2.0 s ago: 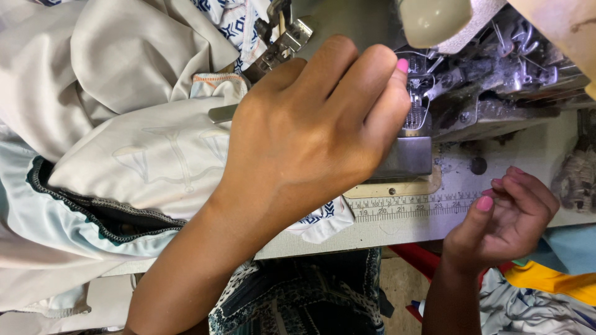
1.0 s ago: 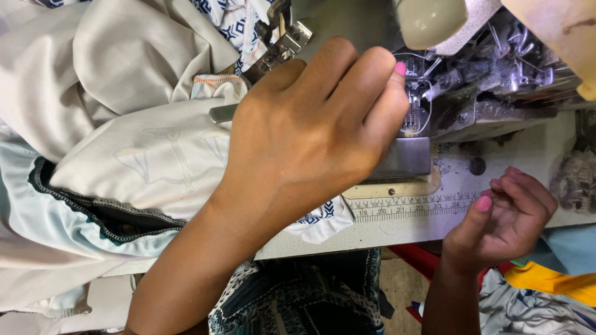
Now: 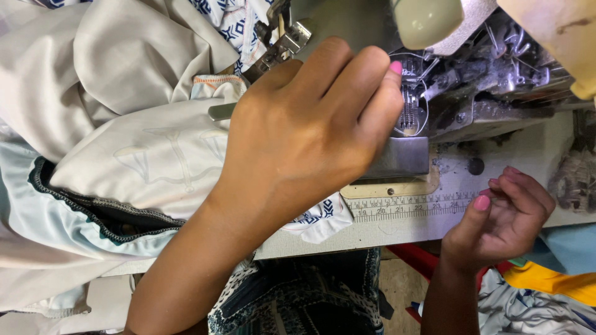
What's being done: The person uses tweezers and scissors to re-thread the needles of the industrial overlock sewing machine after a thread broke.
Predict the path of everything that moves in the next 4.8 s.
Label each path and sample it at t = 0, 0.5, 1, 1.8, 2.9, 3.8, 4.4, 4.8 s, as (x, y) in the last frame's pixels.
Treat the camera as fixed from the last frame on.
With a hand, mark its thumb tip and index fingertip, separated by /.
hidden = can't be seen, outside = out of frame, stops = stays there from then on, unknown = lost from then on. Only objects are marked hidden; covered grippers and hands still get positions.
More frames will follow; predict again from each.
metal tweezers: (223, 112) (222, 112) (224, 111) (213, 104) (410, 205) (477, 315) (429, 263) (411, 249)
large scissors with cloth-wrapped handles: (578, 172) (578, 172) (578, 172) (578, 172) (578, 172) (578, 172) (575, 148) (574, 271)
white sewing thread: (426, 112) (426, 112) (427, 113) (431, 125) (457, 132) (480, 179) (431, 178) (413, 172)
left hand: (394, 60)/(361, 110) (396, 63)/(360, 115) (392, 64)/(364, 117) (371, 69)/(382, 93) (414, 120)/(448, 106) (497, 281)/(563, 285) (442, 251)/(427, 236) (413, 231)/(409, 229)
right hand: (487, 196)/(504, 182) (488, 196)/(503, 182) (487, 196)/(503, 182) (488, 199)/(502, 187) (509, 147)/(496, 156) outside/(532, 292) (546, 174)/(571, 183) (521, 278)/(510, 264)

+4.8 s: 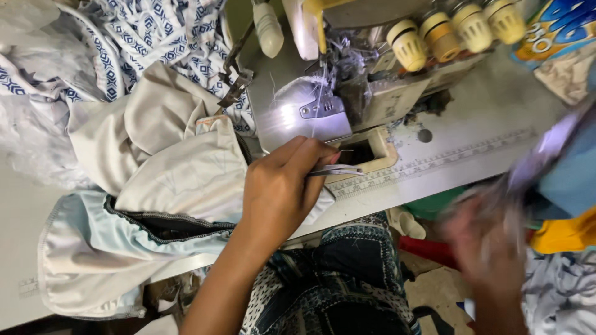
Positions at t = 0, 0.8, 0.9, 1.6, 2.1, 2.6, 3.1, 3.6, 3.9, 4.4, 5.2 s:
metal tweezers: (333, 170) (360, 200) (361, 201) (341, 195) (327, 190) (341, 193) (365, 193) (341, 178) (336, 178) (336, 180) (329, 179)
large scissors with cloth-wrapped handles: (517, 186) (358, 218) (358, 213) (438, 202) (533, 125) (523, 120) stops
white sewing thread: (315, 121) (329, 140) (331, 140) (323, 135) (302, 134) (302, 134) (302, 135) (309, 134) (309, 134) (311, 132) (304, 134)
left hand: (329, 158)/(329, 158) (350, 168)/(352, 164) (353, 169)/(354, 165) (342, 167)/(342, 164) (317, 158)/(316, 155) (320, 153)/(319, 159) (313, 151)/(314, 159) (329, 153)/(332, 155) (326, 156)/(328, 154) (328, 154)/(328, 150) (312, 153)/(318, 153)
right hand: (486, 209)/(471, 200) (388, 306)/(332, 250) (383, 305)/(333, 250) (421, 235)/(403, 247) (522, 147)/(539, 129) (319, 201)/(324, 179) (369, 188)/(360, 160) (342, 177)/(331, 165) (338, 179)/(327, 170) (338, 174)/(328, 172) (332, 178)/(322, 170)

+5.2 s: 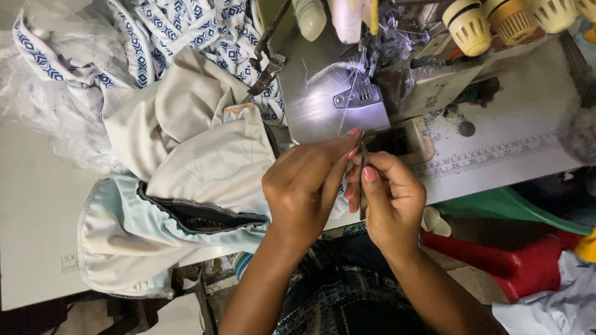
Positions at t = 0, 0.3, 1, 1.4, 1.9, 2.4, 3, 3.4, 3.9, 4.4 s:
metal tweezers: (362, 170) (365, 174) (363, 168) (360, 161) (290, 170) (225, 165) (232, 152) (229, 126) (241, 128) (256, 135)
white sewing thread: (342, 121) (345, 118) (344, 119) (354, 128) (333, 125) (333, 101) (346, 91) (345, 76) (354, 64) (355, 57)
left hand: (350, 141)/(357, 142) (353, 142)/(358, 143) (352, 145)/(355, 131) (361, 167)/(351, 152) (306, 137)/(309, 143) (302, 111)/(307, 121) (319, 99)/(321, 110) (315, 76)/(319, 96) (317, 81)/(327, 93) (318, 74)/(336, 102)
right hand: (366, 169)/(354, 161) (369, 176)/(356, 166) (365, 167)/(355, 166) (368, 165)/(358, 166) (364, 149)/(361, 118) (326, 148)/(326, 111) (345, 146)/(346, 109) (318, 149)/(325, 119) (405, 171)/(420, 146) (460, 151)/(481, 131)

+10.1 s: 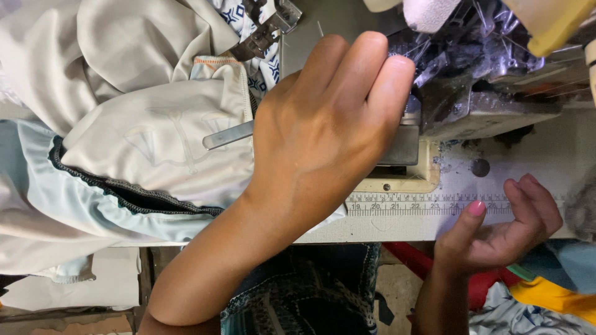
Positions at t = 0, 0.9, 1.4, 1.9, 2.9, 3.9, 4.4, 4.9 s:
metal tweezers: (232, 135) (231, 136) (231, 135) (214, 123) (223, 123) (235, 121) stops
large scissors with cloth-wrapped handles: (583, 207) (583, 207) (583, 207) outside (457, 259) (425, 217) (434, 214) (424, 224)
white sewing thread: (422, 50) (419, 51) (421, 50) (408, 71) (397, 122) (391, 121) stops
left hand: (346, 57)/(368, 107) (341, 59)/(364, 106) (345, 55)/(366, 108) (354, 66)/(370, 98) (399, 156)/(377, 168) (405, 158)/(366, 183) (412, 176)/(369, 183) (394, 152)/(370, 182)
right hand: (482, 204)/(508, 187) (482, 204)/(509, 186) (481, 204)/(509, 187) (585, 209)/outside (440, 258)/(429, 257) outside/(385, 255) (393, 287)/(389, 263) (409, 327)/(381, 260)

